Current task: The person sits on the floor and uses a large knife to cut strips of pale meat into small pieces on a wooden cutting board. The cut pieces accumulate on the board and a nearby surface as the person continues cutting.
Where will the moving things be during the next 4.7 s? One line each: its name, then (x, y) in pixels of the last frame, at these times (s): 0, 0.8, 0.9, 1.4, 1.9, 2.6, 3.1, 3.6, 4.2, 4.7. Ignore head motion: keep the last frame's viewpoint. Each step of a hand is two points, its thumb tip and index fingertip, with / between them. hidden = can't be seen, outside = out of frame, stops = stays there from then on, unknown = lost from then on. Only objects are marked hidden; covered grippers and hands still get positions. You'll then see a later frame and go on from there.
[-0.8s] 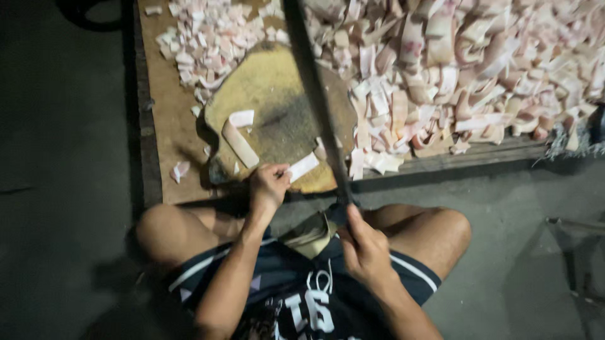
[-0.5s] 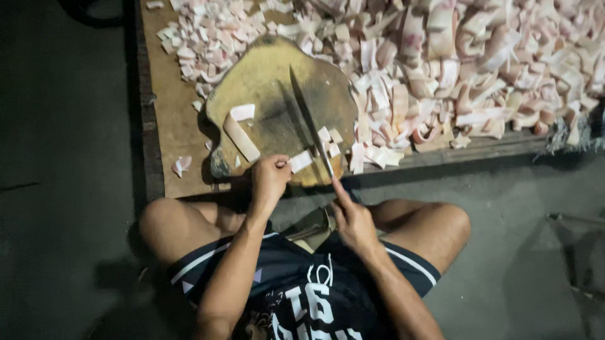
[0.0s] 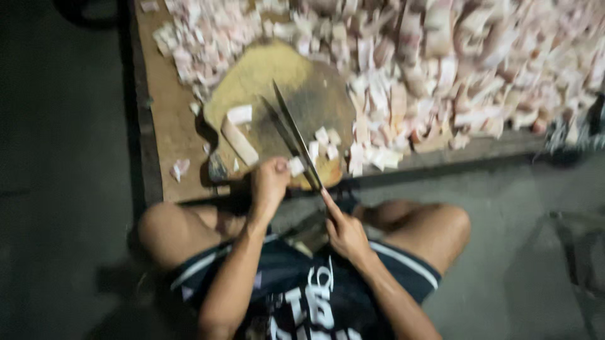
large dark knife: (298, 140) (299, 131) (318, 122) (412, 106) (361, 125) (359, 127) (353, 132) (316, 125) (348, 138) (339, 125)
long pale meat strip: (235, 134) (235, 134) (235, 134) (235, 134) (235, 134) (235, 134) (281, 132) (285, 154) (307, 151) (296, 167)
handful of small cut meat pieces: (325, 143) (325, 143) (325, 143) (339, 123) hidden hidden hidden hidden hidden hidden
left hand: (289, 167)/(287, 163) (252, 179)/(247, 175) (269, 171)/(260, 164) (339, 126)/(337, 122) (278, 54)/(282, 41) (248, 63)/(237, 50) (295, 135)/(289, 117) (266, 174)/(265, 166) (305, 149)/(310, 139) (274, 170)/(275, 165)
right hand: (326, 217)/(327, 188) (331, 218)/(333, 190) (341, 212)/(348, 184) (387, 200)/(408, 175) (366, 195)/(375, 168) (357, 193)/(378, 163) (351, 197)/(368, 171) (343, 213)/(349, 185) (360, 200)/(366, 179) (356, 205)/(363, 178)

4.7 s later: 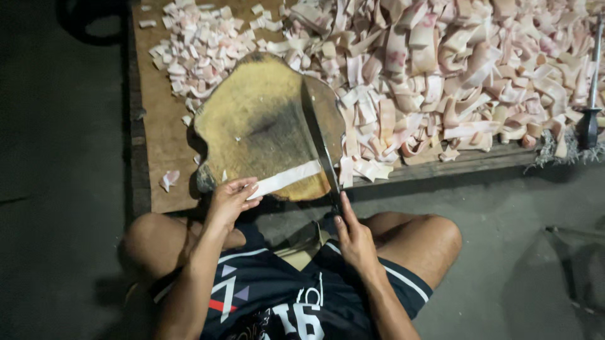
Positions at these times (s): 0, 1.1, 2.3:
large dark knife: (320, 140) (310, 131) (292, 145)
left hand: (257, 185)/(258, 179) (251, 195)/(250, 190) (260, 191)/(261, 187)
right hand: (338, 219)/(345, 193) (337, 221)/(342, 193) (322, 227)/(323, 197)

